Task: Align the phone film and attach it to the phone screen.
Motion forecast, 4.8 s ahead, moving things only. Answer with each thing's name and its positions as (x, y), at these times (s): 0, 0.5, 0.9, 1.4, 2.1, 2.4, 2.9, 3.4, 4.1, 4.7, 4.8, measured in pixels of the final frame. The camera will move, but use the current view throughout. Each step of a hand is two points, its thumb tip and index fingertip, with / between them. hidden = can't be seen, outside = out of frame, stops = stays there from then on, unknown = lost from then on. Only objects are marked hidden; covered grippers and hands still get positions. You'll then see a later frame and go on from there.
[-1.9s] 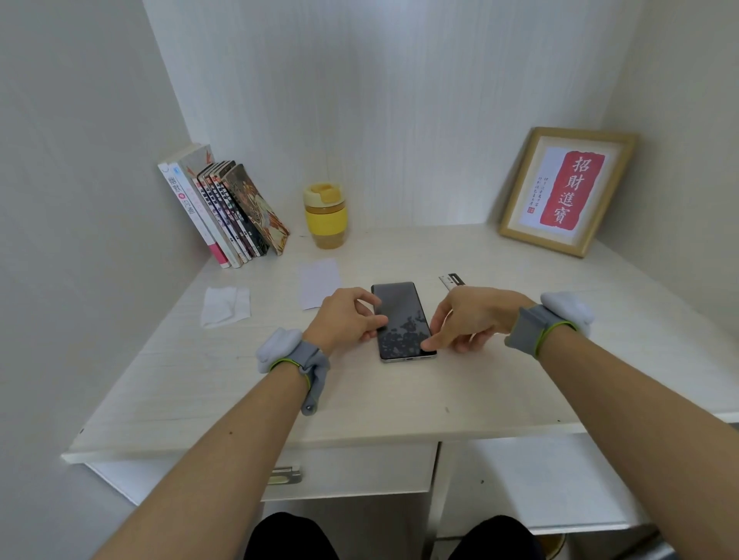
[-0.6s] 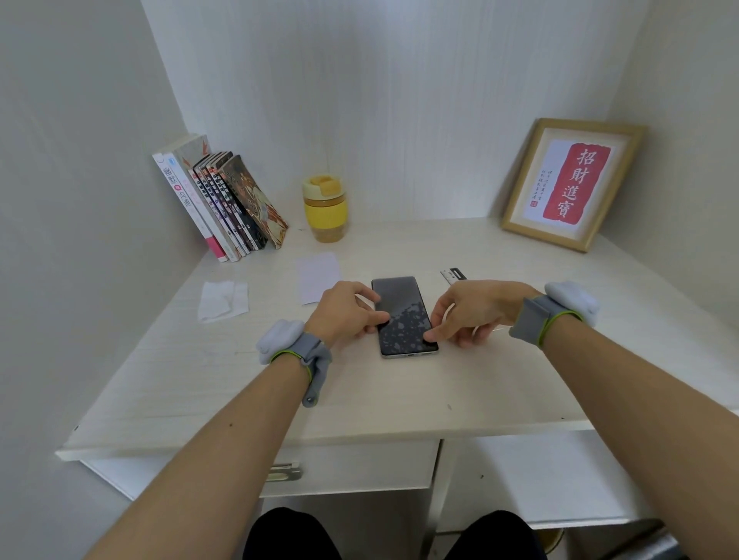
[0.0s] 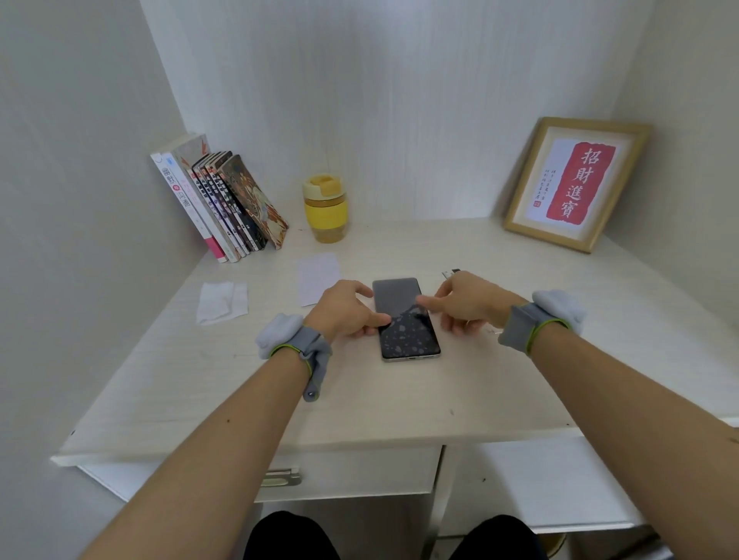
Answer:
left hand: (392, 317)/(373, 295) (391, 313)/(382, 287) (384, 293)/(386, 291) (383, 293)/(384, 292) (380, 302)/(376, 299) (381, 301)/(374, 296) (385, 299)/(373, 290) (382, 294)/(378, 287) (380, 280)/(376, 276) (380, 279)/(379, 280) (382, 273)/(379, 280)
right hand: (415, 296)/(433, 316) (415, 288)/(424, 305) (423, 286)/(424, 289) (423, 288)/(423, 294) (421, 288)/(422, 294) (420, 289)/(423, 295) (419, 290)/(424, 295) (420, 281)/(424, 288) (416, 276)/(414, 281) (415, 274)/(413, 278) (411, 270)/(413, 279)

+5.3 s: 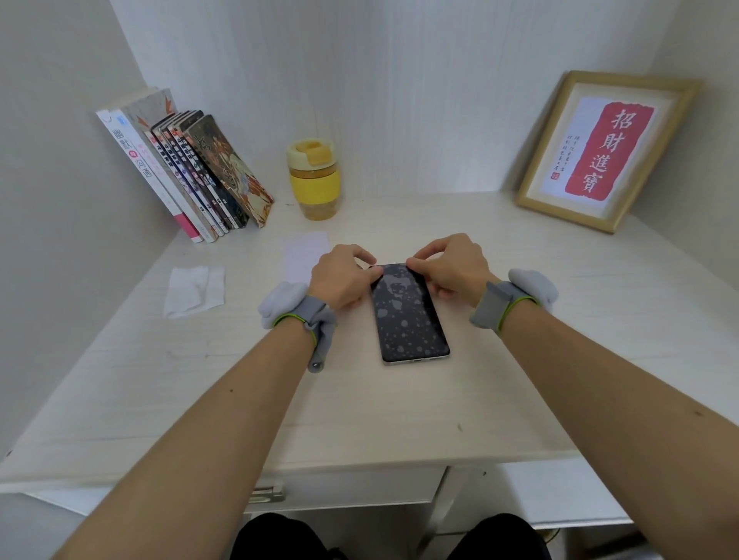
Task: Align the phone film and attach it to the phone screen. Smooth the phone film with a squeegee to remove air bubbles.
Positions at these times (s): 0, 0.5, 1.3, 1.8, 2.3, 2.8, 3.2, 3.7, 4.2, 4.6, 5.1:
left hand: (383, 262)/(377, 261) (380, 263)/(373, 262) (381, 264)/(374, 263) (382, 267)/(370, 280) (381, 275)/(372, 281) (382, 276)/(373, 281) (381, 275)/(372, 281) (380, 274)/(372, 281) (380, 278)/(373, 283) (356, 284)/(366, 293) (423, 290)/(371, 279)
right hand: (407, 259)/(412, 264) (406, 258)/(412, 267) (404, 259)/(412, 266) (409, 270)/(423, 277) (411, 277)/(423, 278) (412, 277)/(422, 277) (411, 275)/(422, 276) (411, 274)/(420, 276) (412, 281)/(420, 278) (436, 252)/(439, 269) (479, 291)/(504, 286)

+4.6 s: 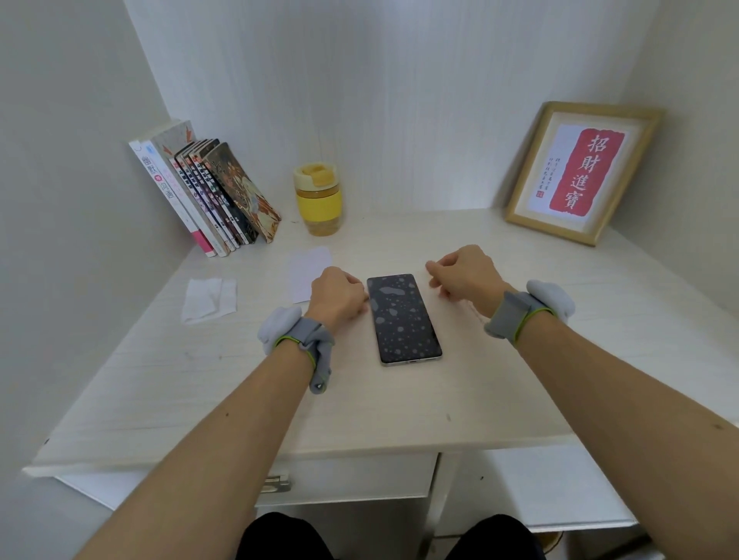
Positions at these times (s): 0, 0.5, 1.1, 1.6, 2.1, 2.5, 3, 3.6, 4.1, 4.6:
clear plastic squeegee sheet with black tab: hidden (472, 294) (448, 280) (434, 259) (402, 288) (396, 300) (388, 297) (389, 300) (384, 296) (379, 291)
left hand: (357, 292)/(365, 300) (417, 296)/(370, 288) (433, 317)/(366, 273) (412, 295)/(367, 284) (388, 307)/(379, 301) (382, 306)/(381, 302) stops
right hand: (430, 263)/(432, 278) (469, 298)/(491, 293) (467, 283)/(472, 290) (453, 272)/(453, 259) (412, 289)/(394, 278) (415, 314)/(410, 295) (401, 312)/(403, 311) (404, 316)/(405, 315) (397, 310)/(397, 307) (396, 308)/(395, 294)

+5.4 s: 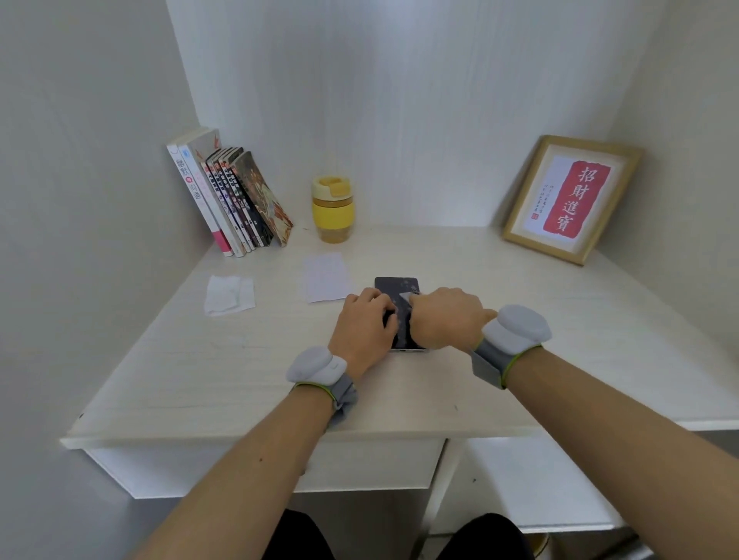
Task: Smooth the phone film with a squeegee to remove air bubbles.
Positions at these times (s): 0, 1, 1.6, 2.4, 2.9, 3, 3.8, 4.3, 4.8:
clear plastic squeegee sheet with black tab: (409, 299) (406, 288) (401, 289) (413, 303) (415, 294) (415, 296) (418, 294) (417, 302) (411, 326)
left hand: (393, 307)/(392, 303) (395, 310)/(390, 309) (393, 311)/(389, 309) (393, 308)/(390, 305) (393, 309)/(391, 305) (393, 309)/(391, 305) (394, 308)/(391, 305) (396, 315)/(381, 298) (395, 323)/(368, 312)
right hand: (422, 319)/(417, 312) (405, 303)/(411, 298) (405, 303)/(408, 305) (418, 319)/(423, 328) (416, 307)/(421, 313) (416, 310)/(423, 319) (428, 304)/(425, 302) (421, 305)/(408, 291) (423, 326)/(417, 328)

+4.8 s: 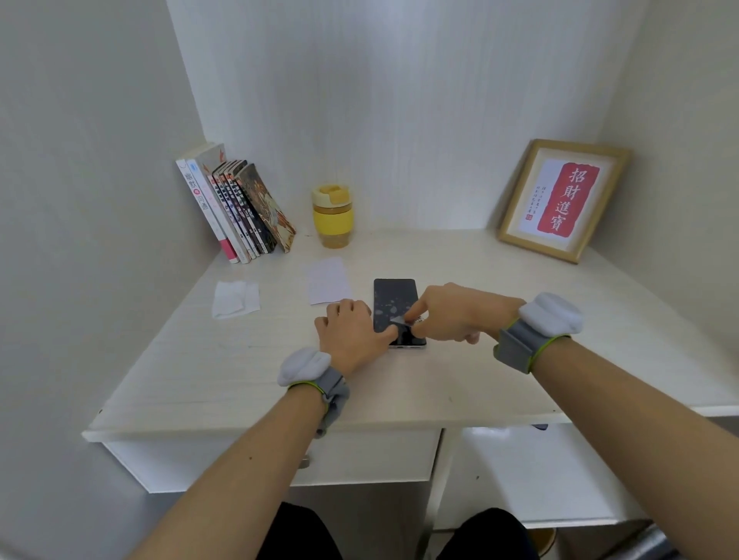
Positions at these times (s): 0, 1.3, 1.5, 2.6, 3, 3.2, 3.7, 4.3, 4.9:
clear plastic squeegee sheet with black tab: (408, 323) (386, 316) (383, 304) (422, 299) (412, 305) (413, 295) (411, 258) (396, 264) (410, 265)
left hand: (393, 322)/(368, 312) (392, 323)/(371, 318) (393, 323)/(372, 319) (379, 313)/(378, 303) (370, 287)/(361, 274) (374, 279)/(380, 284) (364, 275)/(375, 280) (352, 295)/(374, 289) (357, 283)/(370, 282)
right hand: (419, 323)/(414, 326) (395, 315)/(394, 326) (386, 308)/(391, 317) (415, 306)/(414, 284) (403, 303)/(400, 287) (404, 288)/(408, 274) (408, 248)/(407, 261) (387, 250)/(393, 259) (405, 255)/(408, 262)

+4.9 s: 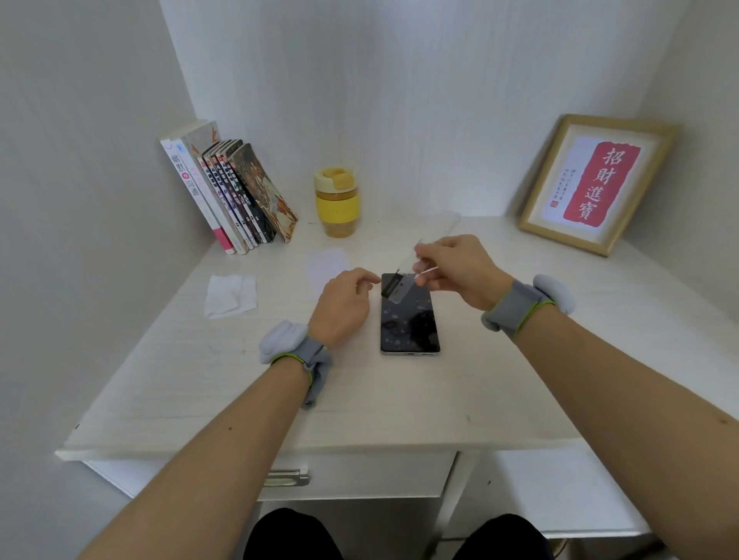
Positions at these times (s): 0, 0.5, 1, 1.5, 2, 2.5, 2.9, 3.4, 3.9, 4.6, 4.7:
clear plastic squeegee sheet with black tab: (421, 261) (414, 270) (401, 314) (420, 354) (403, 338) (396, 334) (393, 327) (395, 313) (430, 349) (427, 343) (425, 334)
left hand: (362, 280)/(377, 278) (367, 273)/(376, 276) (361, 286)/(369, 290) (385, 336)/(372, 331) (384, 339)/(379, 328) (387, 341)/(379, 326) (392, 345)/(382, 331) (392, 347)/(378, 328) (389, 328)/(370, 311) (398, 332)/(390, 312) (398, 332)/(391, 313)
right hand: (417, 250)/(419, 257) (457, 245)/(457, 241) (405, 323)/(386, 302) (433, 359)/(432, 354) (414, 351)/(419, 354) (406, 347)/(411, 345) (399, 343)/(404, 342) (402, 327)/(408, 331) (441, 356)/(436, 348) (436, 356)/(441, 367) (434, 349)/(439, 358)

